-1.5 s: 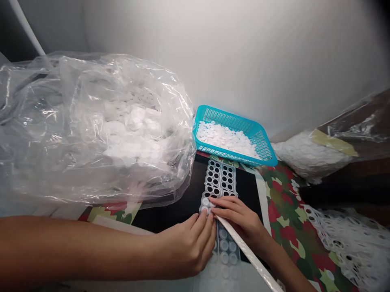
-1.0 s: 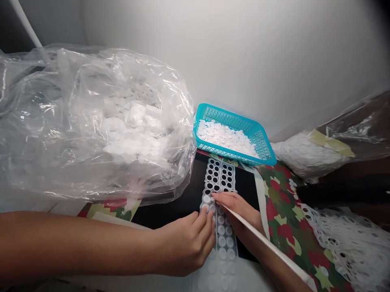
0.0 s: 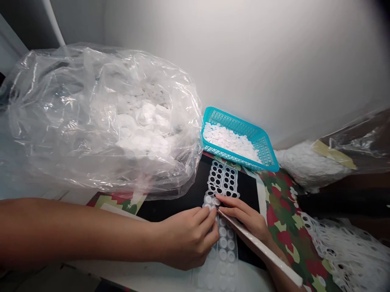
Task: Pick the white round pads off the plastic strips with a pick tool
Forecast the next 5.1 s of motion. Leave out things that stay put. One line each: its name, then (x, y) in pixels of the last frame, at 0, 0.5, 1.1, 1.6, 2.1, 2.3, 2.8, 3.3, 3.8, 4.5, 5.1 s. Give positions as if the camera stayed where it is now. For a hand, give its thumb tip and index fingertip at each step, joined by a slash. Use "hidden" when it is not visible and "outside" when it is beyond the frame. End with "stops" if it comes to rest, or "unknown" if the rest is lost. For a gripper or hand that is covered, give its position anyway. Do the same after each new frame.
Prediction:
long white pick tool: (260, 246) (261, 243) (265, 233) (264, 229) (267, 231) (267, 233) (269, 238) (274, 236) (259, 228) (248, 248) (257, 228)
right hand: (228, 217)/(219, 211) (230, 213)/(218, 207) (227, 210)/(220, 210) (226, 213)/(222, 214) (227, 213)/(222, 215) (227, 214)/(222, 215) (230, 210)/(221, 206) (232, 207)/(227, 205) (220, 213)/(214, 213) (221, 212)/(208, 204) (220, 210)/(212, 208)

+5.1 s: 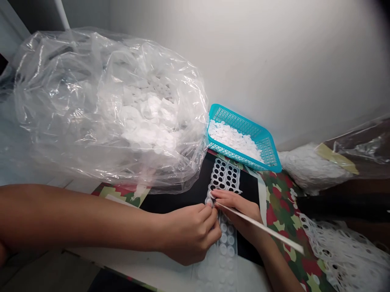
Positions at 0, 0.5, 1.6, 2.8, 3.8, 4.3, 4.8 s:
long white pick tool: (259, 225) (248, 243) (259, 245) (250, 252) (270, 249) (252, 255) (256, 254)
right hand: (222, 207)/(214, 205) (222, 208)/(210, 200) (222, 219)/(211, 210) (222, 212)/(212, 201) (226, 222)/(218, 219) (226, 216)/(215, 206) (227, 213)/(215, 205)

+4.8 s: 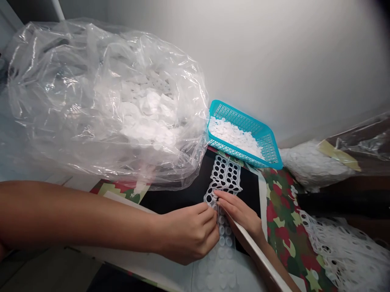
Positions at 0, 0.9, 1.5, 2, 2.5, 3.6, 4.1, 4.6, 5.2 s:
long white pick tool: (256, 250) (248, 249) (251, 251) (268, 237) (265, 237) (267, 247) (288, 245) (283, 244) (275, 250)
left hand: (210, 242)/(216, 226) (210, 240)/(215, 219) (210, 240)/(212, 223) (209, 235)/(212, 216) (209, 235)/(211, 218) (208, 237)/(208, 221) (209, 242)/(213, 226) (209, 257)/(226, 226) (208, 257)/(225, 231)
right hand: (227, 210)/(215, 202) (225, 207)/(215, 199) (223, 211)/(212, 205) (224, 213)/(219, 212) (223, 212)/(216, 211) (225, 210)/(215, 205) (240, 210)/(233, 208) (234, 218)/(227, 216) (232, 218)/(224, 215)

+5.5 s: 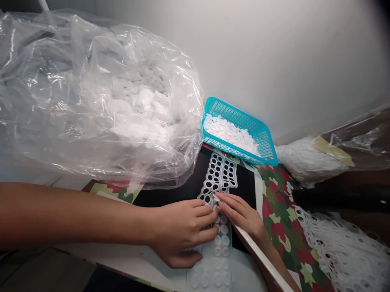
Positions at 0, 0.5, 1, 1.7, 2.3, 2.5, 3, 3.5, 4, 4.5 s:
long white pick tool: (258, 253) (285, 240) (277, 241) (263, 253) (274, 224) (273, 217) (273, 229) (264, 252) (298, 229) (310, 168)
left hand: (201, 256)/(217, 233) (200, 256)/(217, 235) (200, 258)/(224, 224) (201, 258)/(226, 222) (200, 259)/(224, 224) (202, 260)/(224, 220) (204, 259)/(223, 219) (203, 260)/(224, 220) (202, 261)/(224, 223) (200, 258)/(214, 240)
right hand: (226, 211)/(214, 205) (240, 202)/(236, 195) (234, 213)/(226, 211) (231, 215)/(220, 206) (232, 205)/(224, 201) (232, 206)/(225, 202) (232, 210)/(225, 208) (233, 209)/(221, 199) (257, 189)/(257, 181) (273, 148)/(270, 147)

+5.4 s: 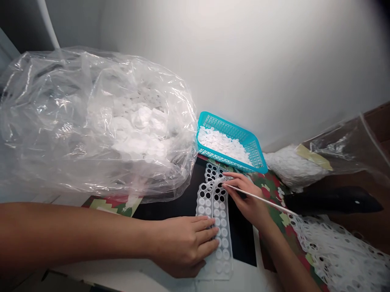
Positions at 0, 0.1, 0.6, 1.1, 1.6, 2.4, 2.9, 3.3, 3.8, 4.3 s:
long white pick tool: (261, 200) (272, 210) (257, 234) (246, 234) (261, 232) (253, 242) (253, 245) (259, 239) (257, 248) (256, 249)
left hand: (203, 263)/(219, 241) (204, 263)/(220, 236) (208, 259)/(218, 232) (207, 257)/(217, 233) (204, 259)/(216, 233) (205, 258)/(215, 234) (205, 258)/(215, 234) stops
right hand: (229, 187)/(225, 188) (231, 194)/(227, 194) (221, 214)/(216, 211) (213, 213)/(205, 210) (227, 199)/(218, 194) (221, 218)/(211, 213) (221, 218)/(210, 214) (230, 205)/(222, 200) (229, 221)/(218, 215) (228, 221)/(218, 214)

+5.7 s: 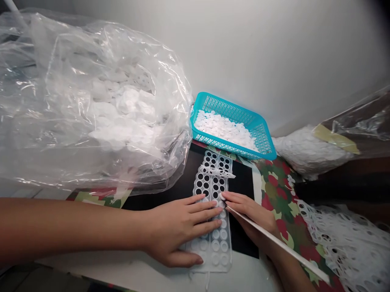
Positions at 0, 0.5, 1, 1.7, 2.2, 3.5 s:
long white pick tool: (277, 241) (266, 245) (272, 250) (274, 250) (271, 256) (299, 152)
perforated plastic strip with white round pads: (211, 215) (212, 214) (212, 215) (212, 216) (212, 216) (212, 235)
left hand: (201, 263)/(224, 224) (199, 261)/(224, 225) (200, 261)/(225, 227) (199, 262)/(224, 228) (198, 266)/(225, 232) (220, 276)/(226, 248)
right hand: (234, 211)/(225, 208) (236, 204)/(226, 197) (236, 218)/(226, 213) (233, 222)/(224, 218) (233, 217)/(222, 211) (274, 138)/(264, 142)

